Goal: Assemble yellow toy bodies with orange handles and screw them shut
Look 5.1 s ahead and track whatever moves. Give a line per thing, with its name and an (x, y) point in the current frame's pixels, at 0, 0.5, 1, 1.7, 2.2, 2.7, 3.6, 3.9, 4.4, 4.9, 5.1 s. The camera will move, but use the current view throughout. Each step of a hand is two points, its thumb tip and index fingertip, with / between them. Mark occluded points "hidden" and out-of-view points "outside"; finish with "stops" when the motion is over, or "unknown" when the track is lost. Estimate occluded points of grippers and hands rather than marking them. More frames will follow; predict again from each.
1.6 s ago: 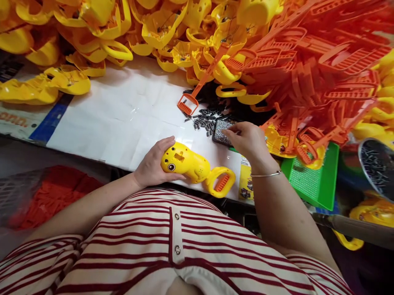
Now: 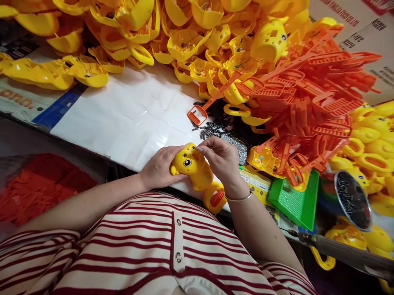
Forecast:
yellow toy body with orange handle: (199, 173) (198, 175) (197, 172) (198, 175) (196, 163) (195, 161) (193, 158) (193, 157) (192, 155) (185, 150) (180, 149)
left hand: (186, 173)/(187, 147) (184, 172)/(186, 147) (184, 173)/(185, 147) (185, 174)/(187, 147) (181, 164)/(178, 139) (181, 163)/(177, 138) (178, 161)/(173, 137) (178, 160)/(170, 134) (178, 160)/(171, 135) (169, 158)/(161, 131) (164, 155)/(155, 129)
right hand: (196, 144)/(200, 147) (180, 143)/(190, 150) (190, 138)/(196, 145) (182, 145)/(189, 143) (227, 146)/(232, 152) (206, 151)/(208, 151) (226, 144)/(224, 142) (237, 145)/(235, 148) (196, 170)/(196, 171) (226, 145)/(225, 144) (233, 145)/(231, 148)

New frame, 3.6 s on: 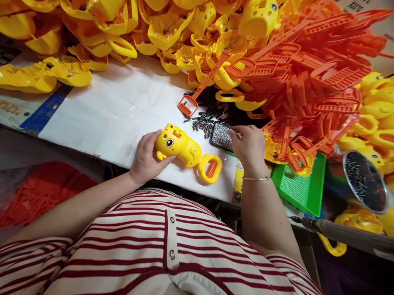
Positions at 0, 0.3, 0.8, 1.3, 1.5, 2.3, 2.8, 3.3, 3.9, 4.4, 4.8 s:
yellow toy body with orange handle: (187, 151) (186, 150) (185, 148) (178, 144) (173, 144) (176, 144) (176, 144) (176, 145) (176, 143) (176, 144) (180, 153)
gray electric screwdriver: (358, 238) (358, 238) (358, 238) (358, 238) (358, 238) (358, 238) (358, 238) (358, 238) (358, 238) (358, 238) (370, 249)
left hand: (171, 156)/(162, 131) (171, 154)/(159, 129) (171, 155)/(160, 129) (163, 153)/(149, 127) (157, 151)/(143, 125) (160, 153)/(148, 126) (160, 153)/(148, 126) (160, 153)/(148, 125) (160, 153)/(148, 124) (168, 155)/(159, 124) (218, 133)/(219, 129)
right hand: (220, 134)/(219, 132) (234, 134)/(232, 138) (189, 163)/(190, 164) (221, 135)/(220, 134) (230, 135)/(228, 138) (209, 147)/(209, 148) (228, 138)/(222, 138) (234, 137)/(230, 138) (199, 170)/(197, 170) (215, 183)/(217, 176) unknown

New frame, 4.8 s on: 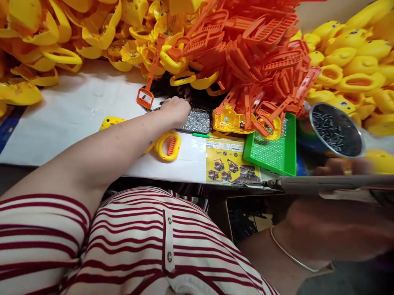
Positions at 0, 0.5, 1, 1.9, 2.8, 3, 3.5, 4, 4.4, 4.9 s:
yellow toy body with orange handle: (147, 146) (147, 146) (147, 146) (147, 146) (135, 133) (135, 132) (135, 133) stops
gray electric screwdriver: (328, 190) (343, 198) (348, 169) (306, 162) (277, 124) (269, 123) (269, 138) (268, 138) (274, 101) (239, 86)
left hand: (185, 119)/(186, 115) (187, 119)/(183, 115) (192, 152)/(190, 156) (182, 178)/(179, 167) (173, 156)/(172, 139) (174, 157)/(173, 138) (174, 159)/(172, 142) (173, 163)/(168, 147) (172, 164)/(170, 145) (175, 163)/(169, 147)

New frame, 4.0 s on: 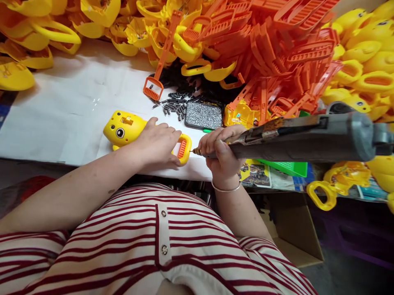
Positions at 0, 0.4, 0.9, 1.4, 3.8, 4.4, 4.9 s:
yellow toy body with orange handle: (142, 132) (143, 132) (143, 130) (142, 137) hidden hidden (158, 145)
gray electric screwdriver: (292, 139) (309, 96) (266, 76) (300, 148) (226, 143) (235, 146) (333, 166)
left hand: (182, 160)/(176, 143) (181, 162)/(178, 141) (184, 160)/(177, 143) (182, 156)/(180, 132) unknown
right hand: (216, 141)/(218, 142) (230, 104)/(230, 101) (199, 100)/(198, 110) (222, 138)/(222, 134) (188, 139)/(195, 152) (197, 144)/(194, 154) (242, 154)/(227, 137)

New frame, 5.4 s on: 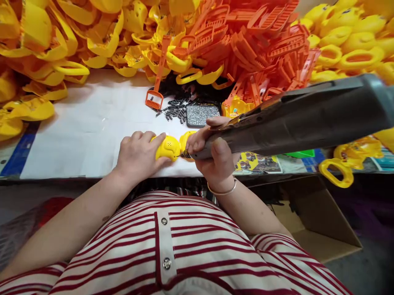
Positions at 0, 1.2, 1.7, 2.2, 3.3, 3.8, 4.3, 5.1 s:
yellow toy body with orange handle: (167, 147) (171, 148) (170, 152) (172, 154) (173, 154) (186, 155) (190, 152) (191, 153)
gray electric screwdriver: (292, 123) hidden (259, 69) (233, 57) hidden (251, 57) (236, 52) (213, 42)
left hand: (169, 157)/(164, 136) (167, 155)/(168, 136) (169, 161)/(166, 143) (169, 160)/(169, 143) (171, 160)/(167, 141) (177, 156)/(166, 132) (184, 160)/(170, 130) (184, 152)/(181, 132)

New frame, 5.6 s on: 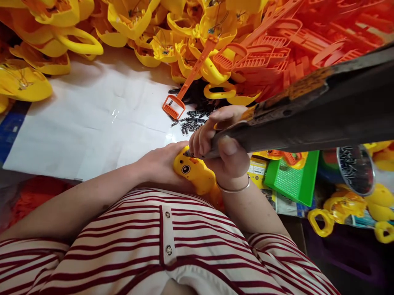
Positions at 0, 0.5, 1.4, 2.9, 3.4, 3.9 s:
yellow toy body with orange handle: (201, 177) (203, 177) (203, 179) (199, 157) (196, 158) (201, 158)
gray electric screwdriver: (308, 113) (307, 119) (321, 146) (315, 259) (355, 286) (307, 289)
right hand: (222, 147)/(208, 122) (205, 155)/(196, 146) (216, 162)/(216, 149) (249, 231)/(250, 203) (235, 240)/(243, 200) (201, 227)/(202, 202)

